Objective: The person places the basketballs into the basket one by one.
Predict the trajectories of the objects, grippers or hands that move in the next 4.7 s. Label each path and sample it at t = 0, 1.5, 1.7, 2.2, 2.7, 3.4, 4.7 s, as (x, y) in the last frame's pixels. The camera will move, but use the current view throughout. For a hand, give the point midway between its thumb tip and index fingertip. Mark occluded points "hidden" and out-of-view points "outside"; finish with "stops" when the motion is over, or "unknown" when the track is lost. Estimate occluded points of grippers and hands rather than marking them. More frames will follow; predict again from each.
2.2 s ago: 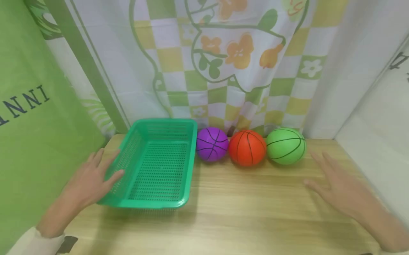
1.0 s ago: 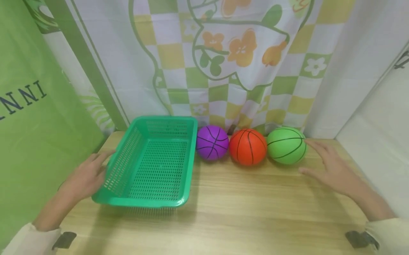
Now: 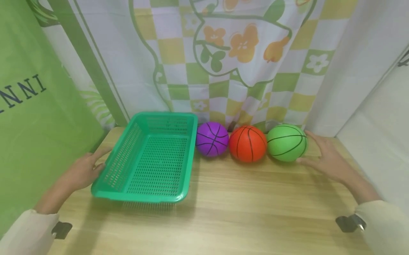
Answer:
green basketball: (286, 142) (286, 142) (287, 143) (285, 142) (287, 144) (293, 157) (277, 165)
right hand: (303, 144) (304, 141) (300, 140) (294, 137) (296, 138) (302, 149) (286, 159)

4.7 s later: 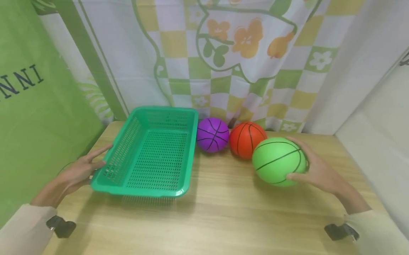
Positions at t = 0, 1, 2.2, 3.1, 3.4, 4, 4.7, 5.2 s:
green basketball: (279, 161) (246, 156) (193, 152) (162, 155) (159, 160) (158, 167) (158, 168) (167, 160)
right hand: (288, 156) (255, 150) (200, 149) (167, 155) (163, 163) (160, 174) (160, 173) (166, 163)

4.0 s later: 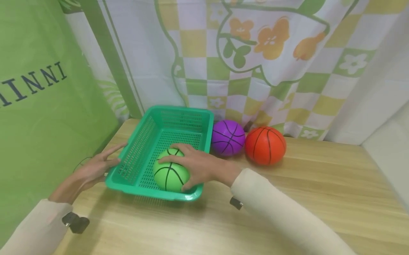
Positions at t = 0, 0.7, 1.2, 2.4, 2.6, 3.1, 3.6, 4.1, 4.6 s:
green basketball: (173, 170) (173, 171) (183, 163) stops
right hand: (174, 176) (174, 175) (180, 165) (225, 154) (234, 152) (250, 149) (270, 153) (286, 154) (289, 152)

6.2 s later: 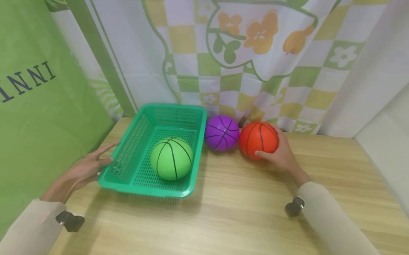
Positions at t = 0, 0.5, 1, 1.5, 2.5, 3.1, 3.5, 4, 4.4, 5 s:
orange-red basketball: (259, 141) (263, 142) (264, 146) (259, 142) (229, 130) (206, 122) (199, 116) (188, 115) (181, 117) (178, 119)
right hand: (265, 137) (269, 138) (269, 139) (264, 136) (237, 125) (215, 119) (206, 113) (195, 112) (185, 115) (180, 116)

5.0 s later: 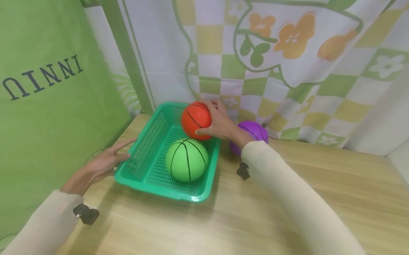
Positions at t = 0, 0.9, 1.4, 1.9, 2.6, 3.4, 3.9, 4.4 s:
orange-red basketball: (198, 121) (194, 126) (193, 129) stops
right hand: (200, 117) (201, 121) (204, 122) (205, 123) (227, 126) (250, 133) (259, 137) (252, 136)

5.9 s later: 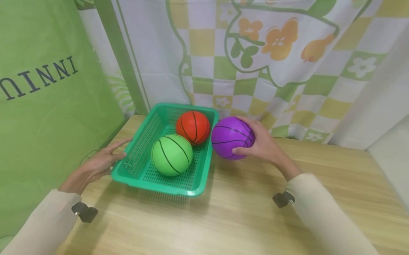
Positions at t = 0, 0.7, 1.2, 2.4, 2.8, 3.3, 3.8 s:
purple basketball: (233, 138) (203, 134) (185, 135) (184, 144) stops
right hand: (237, 133) (207, 130) (196, 135) (188, 141) (189, 149) (191, 155) (193, 143)

